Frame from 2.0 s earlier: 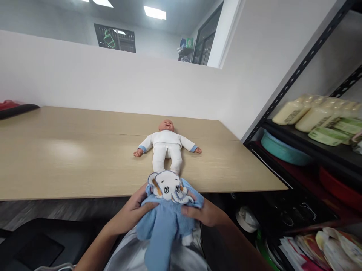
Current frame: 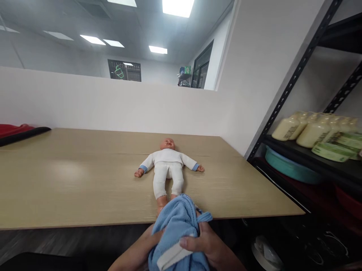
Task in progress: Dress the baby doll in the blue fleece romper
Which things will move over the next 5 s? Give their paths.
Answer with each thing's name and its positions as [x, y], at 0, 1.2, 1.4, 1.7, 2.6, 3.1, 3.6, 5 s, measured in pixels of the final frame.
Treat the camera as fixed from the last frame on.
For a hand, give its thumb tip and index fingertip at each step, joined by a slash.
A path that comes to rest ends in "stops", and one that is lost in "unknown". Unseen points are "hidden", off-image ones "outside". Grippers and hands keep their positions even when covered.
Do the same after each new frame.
blue fleece romper: [178, 230] [167, 220] [168, 218] [168, 218] [165, 195] [169, 199] [176, 201] [183, 200]
left hand: [165, 225]/[178, 214] [158, 208]/[158, 202] [156, 213]/[157, 209] [155, 212]/[160, 199] [150, 191]/[149, 183] [146, 195]/[151, 190] [178, 196]/[178, 187] [175, 213]/[179, 207]
right hand: [185, 243]/[175, 207] [165, 208]/[159, 194] [169, 210]/[163, 204] [169, 211]/[160, 199] [165, 192]/[161, 184] [178, 196]/[176, 184] [183, 206]/[181, 194] [181, 211]/[178, 197]

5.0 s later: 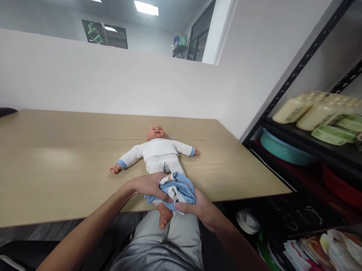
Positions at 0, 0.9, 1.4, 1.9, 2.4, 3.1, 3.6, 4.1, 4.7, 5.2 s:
blue fleece romper: [178, 190] [179, 190] [165, 171] [162, 170] [162, 169] [159, 162] [163, 159] [161, 161] [158, 157] [155, 156]
baby doll in white clothes: [161, 156] [158, 153] [152, 143] [150, 140] [150, 141] [151, 141] [151, 141] [151, 142] [150, 143] [152, 145]
left hand: [169, 205]/[173, 197] [176, 193]/[172, 189] [164, 181]/[169, 170] [159, 176]/[159, 163] [154, 173]/[160, 161] [154, 168]/[161, 155] [160, 165]/[160, 153] [161, 159]/[161, 153] [141, 159]/[140, 163] [144, 146]/[142, 150]
right hand: [176, 204]/[173, 186] [180, 197]/[184, 185] [163, 182]/[160, 167] [166, 179]/[160, 164] [166, 179]/[165, 163] [165, 172]/[166, 158] [172, 164]/[170, 156] [172, 163]/[168, 156] [166, 140]/[167, 142] [161, 141]/[162, 142]

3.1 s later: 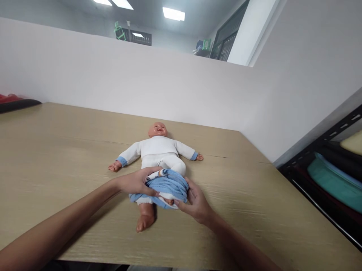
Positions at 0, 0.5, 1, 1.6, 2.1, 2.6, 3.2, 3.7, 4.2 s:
blue fleece romper: [166, 187] [171, 183] [169, 186] [166, 178] [162, 176] [158, 163] [161, 166] [162, 172] [162, 173]
baby doll in white clothes: [159, 156] [160, 156] [159, 157] [159, 158] [160, 159] [158, 156] [161, 158] [163, 162] [163, 163]
left hand: [159, 197]/[170, 176] [167, 192]/[169, 172] [169, 186]/[171, 175] [143, 180]/[142, 183] [149, 161]/[148, 164] [150, 145]/[148, 148] [143, 166]/[148, 158] [148, 166]/[149, 164] [148, 165]/[153, 163]
right hand: [173, 204]/[176, 182] [183, 192]/[181, 179] [184, 192]/[179, 177] [179, 156]/[180, 157] [172, 156]/[173, 157] [168, 145]/[171, 146] [179, 168]/[179, 161] [182, 161]/[178, 161] [183, 159]/[176, 161]

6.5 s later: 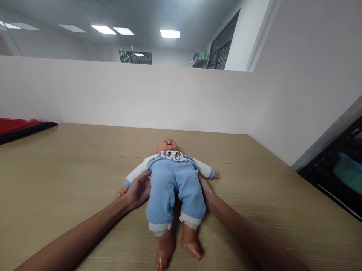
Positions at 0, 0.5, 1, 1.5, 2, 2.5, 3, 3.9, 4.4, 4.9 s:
blue fleece romper: [175, 183] [173, 186] [175, 187] [171, 186] [173, 190] [172, 187] [170, 188] [161, 189] [163, 189] [169, 191]
baby doll in white clothes: [173, 173] [173, 176] [174, 175] [171, 174] [172, 175] [172, 175] [175, 178] [168, 179] [165, 178] [169, 179]

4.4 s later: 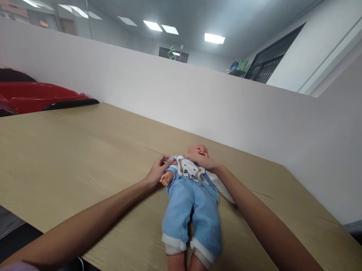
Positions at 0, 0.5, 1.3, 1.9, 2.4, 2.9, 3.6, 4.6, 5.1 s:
blue fleece romper: [192, 199] [192, 201] [186, 193] [185, 193] [184, 193] [192, 199] [189, 200] [185, 196] [182, 196]
baby doll in white clothes: [193, 188] [194, 189] [190, 183] [189, 182] [186, 182] [197, 187] [196, 188] [193, 184] [190, 185]
left hand: [176, 160]/[172, 162] [177, 171]/[170, 168] [169, 169]/[169, 164] [162, 162]/[156, 160] [162, 164]/[156, 161] [211, 179]/[212, 175] [218, 188]/[218, 189] [217, 177]/[211, 177] [211, 167]/[209, 168]
right hand: [181, 160]/[178, 169] [172, 166]/[175, 162] [185, 152]/[184, 153] [192, 158]/[194, 159] [218, 199]/[215, 195] [241, 209]/[243, 196] [217, 193]/[221, 188] [218, 188]/[216, 183] [213, 172]/[210, 169]

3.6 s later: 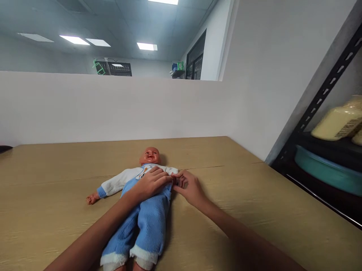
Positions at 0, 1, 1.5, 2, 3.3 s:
left hand: [169, 183]/[173, 183] [169, 172]/[167, 175] [163, 166]/[162, 167] [156, 164]/[158, 164] [131, 181]/[129, 188]
right hand: [173, 187]/[175, 181] [174, 181]/[174, 178] [167, 169]/[167, 167] [159, 172]/[160, 165] [168, 177]/[168, 181]

